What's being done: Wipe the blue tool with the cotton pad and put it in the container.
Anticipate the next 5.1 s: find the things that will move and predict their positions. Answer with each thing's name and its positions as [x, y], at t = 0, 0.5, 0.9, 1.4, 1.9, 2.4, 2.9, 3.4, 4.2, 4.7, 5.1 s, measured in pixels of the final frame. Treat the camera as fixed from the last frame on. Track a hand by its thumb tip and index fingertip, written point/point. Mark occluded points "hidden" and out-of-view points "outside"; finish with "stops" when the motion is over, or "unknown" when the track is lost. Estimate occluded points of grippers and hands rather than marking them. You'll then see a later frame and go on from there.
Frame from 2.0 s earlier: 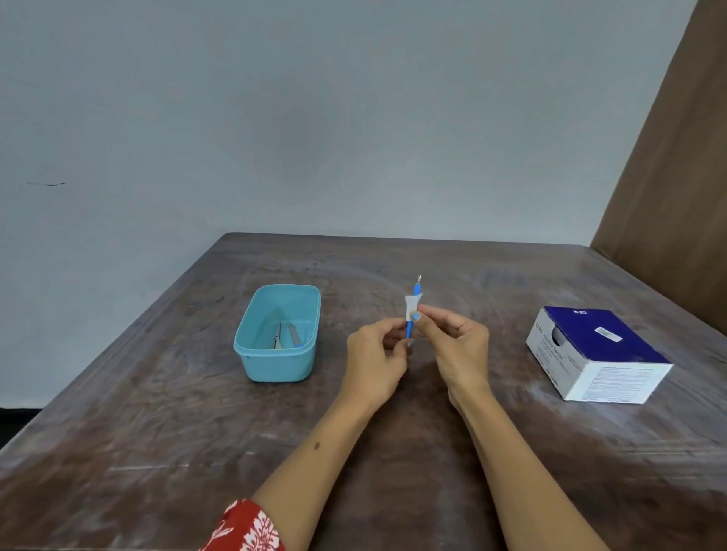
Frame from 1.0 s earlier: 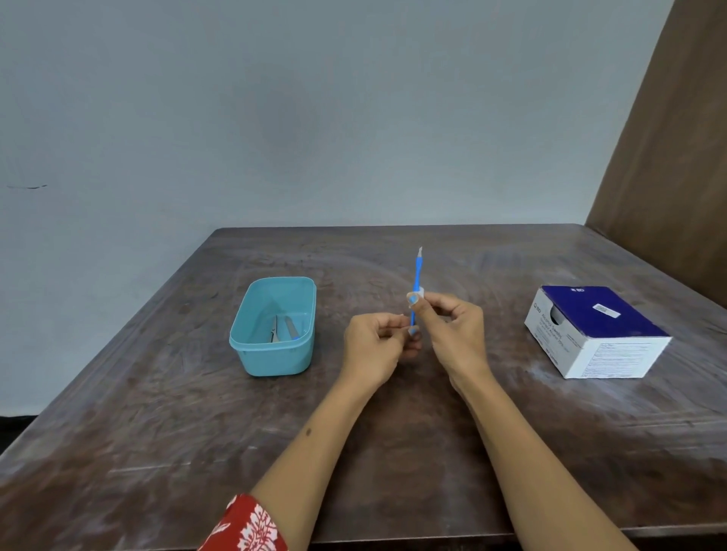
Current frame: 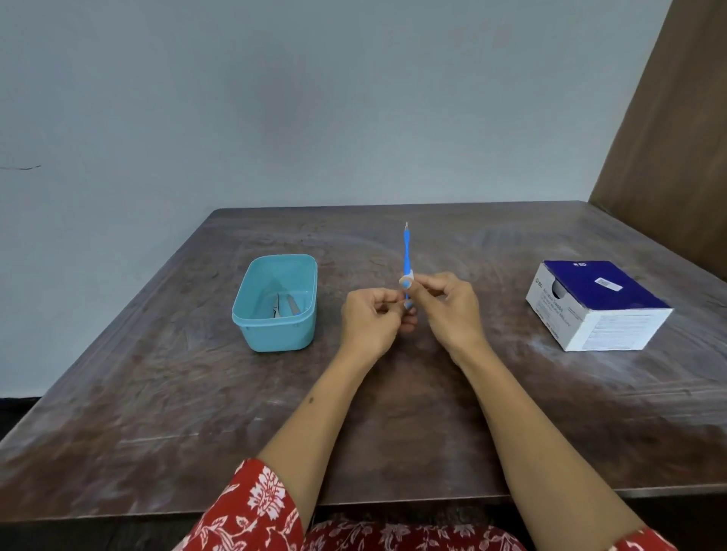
blue tool with metal tip: [408, 264] [406, 261] [411, 262] [407, 265] [390, 270] [391, 268] [390, 269] [384, 266] [418, 295] [426, 302] [417, 299]
white cotton pad: [407, 279] [404, 276] [409, 276] [407, 282] [401, 298] [398, 288] [398, 299] [404, 298] [420, 273] [425, 273] [414, 279]
left hand: [406, 303]/[412, 305] [402, 300]/[407, 298] [409, 303]/[414, 301] [399, 277]/[399, 271] [392, 274]/[394, 267] [390, 273]/[393, 268] [390, 273]/[391, 271] [387, 268]/[395, 266] [411, 307]/[420, 293] [423, 312]/[433, 305] [419, 310]/[424, 302]
right hand: [405, 280]/[402, 277] [404, 281]/[420, 254] [405, 276]/[437, 246] [400, 278]/[429, 257] [392, 297]/[412, 272] [390, 292]/[412, 272] [393, 298]/[414, 277] [402, 299]/[421, 282] [417, 268]/[452, 256] [425, 267]/[460, 262] [411, 273]/[448, 263]

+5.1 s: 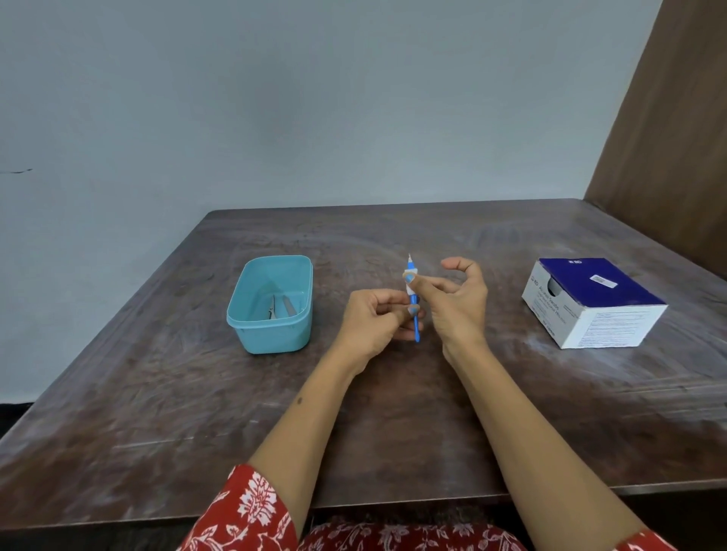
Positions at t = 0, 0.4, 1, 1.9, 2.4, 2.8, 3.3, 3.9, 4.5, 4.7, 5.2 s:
blue tool with metal tip: [413, 299] [413, 300] [422, 311] [417, 304] [416, 304] [420, 311] [424, 314] [419, 310] [405, 298] [412, 310] [415, 282]
white cotton pad: [410, 278] [409, 280] [419, 276] [426, 273] [414, 273] [418, 273] [424, 272] [419, 267] [402, 277] [411, 275] [415, 267]
left hand: [415, 310]/[420, 302] [415, 311]/[418, 304] [422, 321]/[424, 315] [419, 315]/[423, 310] [417, 315]/[421, 309] [421, 323]/[422, 315] [424, 327]/[425, 321] [421, 323]/[424, 317] [407, 308]/[411, 299] [411, 320]/[413, 314] [414, 309]/[410, 300]
right hand: [407, 273]/[444, 263] [405, 274]/[442, 263] [416, 270]/[453, 262] [425, 267]/[431, 267] [416, 271]/[411, 268] [416, 267]/[414, 273] [421, 264]/[420, 278] [418, 264]/[415, 275] [401, 276]/[398, 283] [409, 273]/[407, 279] [416, 265]/[412, 269]

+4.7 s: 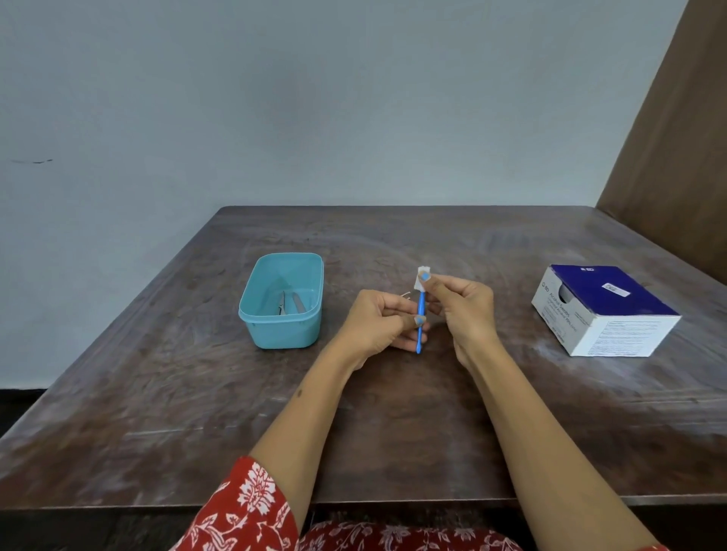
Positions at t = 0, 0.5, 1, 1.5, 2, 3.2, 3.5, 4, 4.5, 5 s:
blue tool with metal tip: [421, 311] [425, 284] [415, 271] [403, 266] [413, 268] [416, 276] [410, 272] [410, 272] [397, 275] [398, 276]
white cotton pad: [421, 277] [426, 269] [413, 277] [400, 270] [410, 273] [412, 273] [409, 281] [411, 280] [398, 292] [400, 300]
left hand: [420, 322]/[422, 316] [423, 311]/[419, 302] [408, 306]/[413, 296] [395, 299]/[404, 289] [405, 300]/[413, 290] [406, 312]/[415, 301] [402, 308]/[413, 297] [402, 278]/[396, 267] [395, 270]/[397, 261] [399, 265]/[400, 257]
right hand: [420, 275]/[417, 281] [426, 267]/[423, 270] [409, 273]/[410, 280] [399, 268]/[399, 276] [407, 275]/[407, 278] [410, 272]/[411, 278] [407, 279]/[408, 284] [405, 283]/[408, 285] [394, 296]/[398, 297] [396, 299]/[400, 299]

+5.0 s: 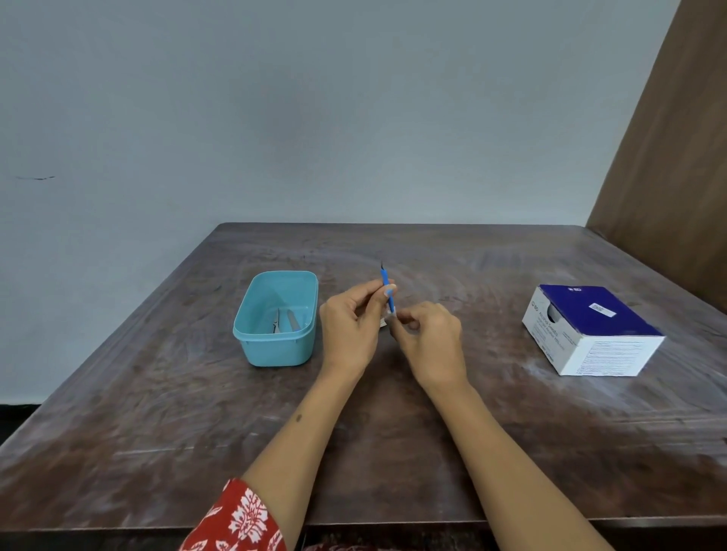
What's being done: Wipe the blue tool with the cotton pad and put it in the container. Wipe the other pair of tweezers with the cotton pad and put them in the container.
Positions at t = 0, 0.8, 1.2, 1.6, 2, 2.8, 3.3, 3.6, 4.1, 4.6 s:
blue tool with metal tip: [390, 295] [386, 291] [388, 290] [291, 268] [283, 325] stops
white cotton pad: [392, 318] [388, 312] [394, 315] [400, 308] [397, 309] [458, 284] [440, 285] [428, 285] [404, 292] [408, 291]
metal tweezers: [383, 324] [383, 324] [383, 324] [383, 324] [383, 324] [411, 315] [413, 299] [415, 290] [397, 294] [400, 290]
left hand: [390, 285]/[391, 276] [388, 288]/[392, 276] [388, 286]/[387, 277] [298, 253]/[284, 271] [288, 311]/[281, 305] [382, 321]/[389, 316] [380, 319]/[384, 320] [394, 306]/[403, 288] [390, 306]/[397, 280] [396, 316]/[400, 287]
right hand: [388, 317]/[392, 317] [385, 316]/[389, 316] [393, 317]/[395, 318] [399, 309]/[400, 313] [394, 312]/[396, 314] [460, 283]/[458, 283] [442, 283]/[439, 285] [430, 287]/[427, 282] [404, 300]/[401, 287] [412, 302]/[406, 286]

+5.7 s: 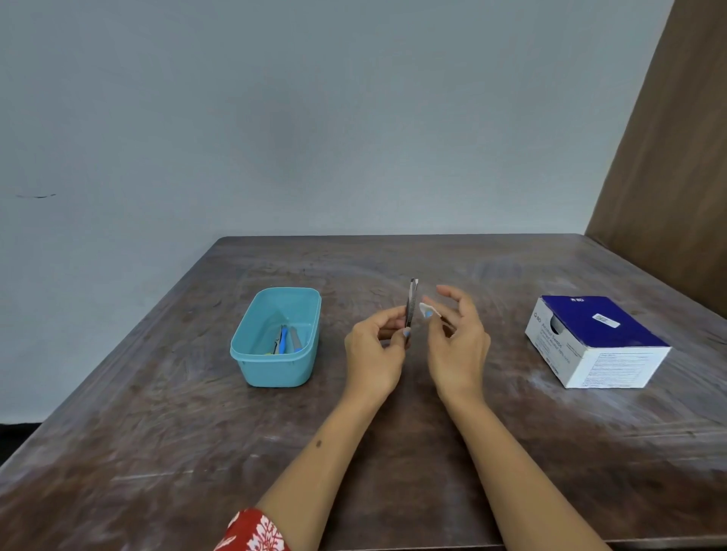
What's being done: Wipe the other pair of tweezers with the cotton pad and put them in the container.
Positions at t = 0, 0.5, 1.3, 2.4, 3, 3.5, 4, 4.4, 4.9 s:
white cotton pad: [428, 310] [413, 313] [407, 309] [416, 300] [414, 304] [406, 307] [413, 300] [417, 299] [410, 305]
left hand: [403, 330]/[405, 305] [400, 329]/[402, 304] [406, 328]/[391, 303] [407, 328]/[408, 319] [404, 328]/[406, 317] [403, 329]/[408, 316] [409, 332]/[410, 319] [414, 337]/[418, 329] [408, 335]/[415, 326]
right hand: [433, 315]/[436, 289] [430, 316]/[444, 295] [408, 312]/[437, 296] [416, 306]/[420, 297] [416, 305]/[415, 297] [404, 315]/[411, 302] [411, 305]/[412, 301] [415, 305]/[416, 301] [406, 311]/[409, 306]

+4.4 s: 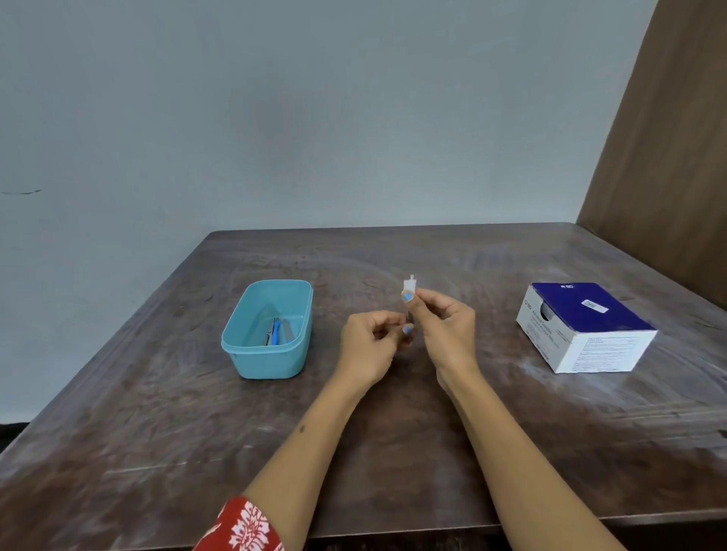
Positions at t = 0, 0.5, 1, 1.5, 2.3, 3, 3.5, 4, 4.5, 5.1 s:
white cotton pad: [409, 289] [401, 294] [411, 288] [405, 299] [402, 302] [407, 297] [394, 311] [397, 314] hidden hidden
metal tweezers: [409, 308] [402, 302] [406, 307] [401, 301] [403, 305] [407, 287] [389, 296] [393, 300] [394, 295] [393, 291]
left hand: [406, 326]/[410, 318] [400, 324]/[407, 315] [402, 324]/[406, 315] [398, 322]/[404, 311] [398, 326]/[408, 318] [394, 317]/[400, 300] [394, 295]/[394, 282] [398, 298]/[401, 281] [398, 303]/[398, 292] [397, 300]/[396, 284]
right hand: [407, 294]/[407, 290] [398, 300]/[401, 295] [405, 288]/[403, 292] [395, 301]/[396, 300] [390, 305]/[394, 306] [394, 301]/[397, 297] [386, 312]/[387, 311] stops

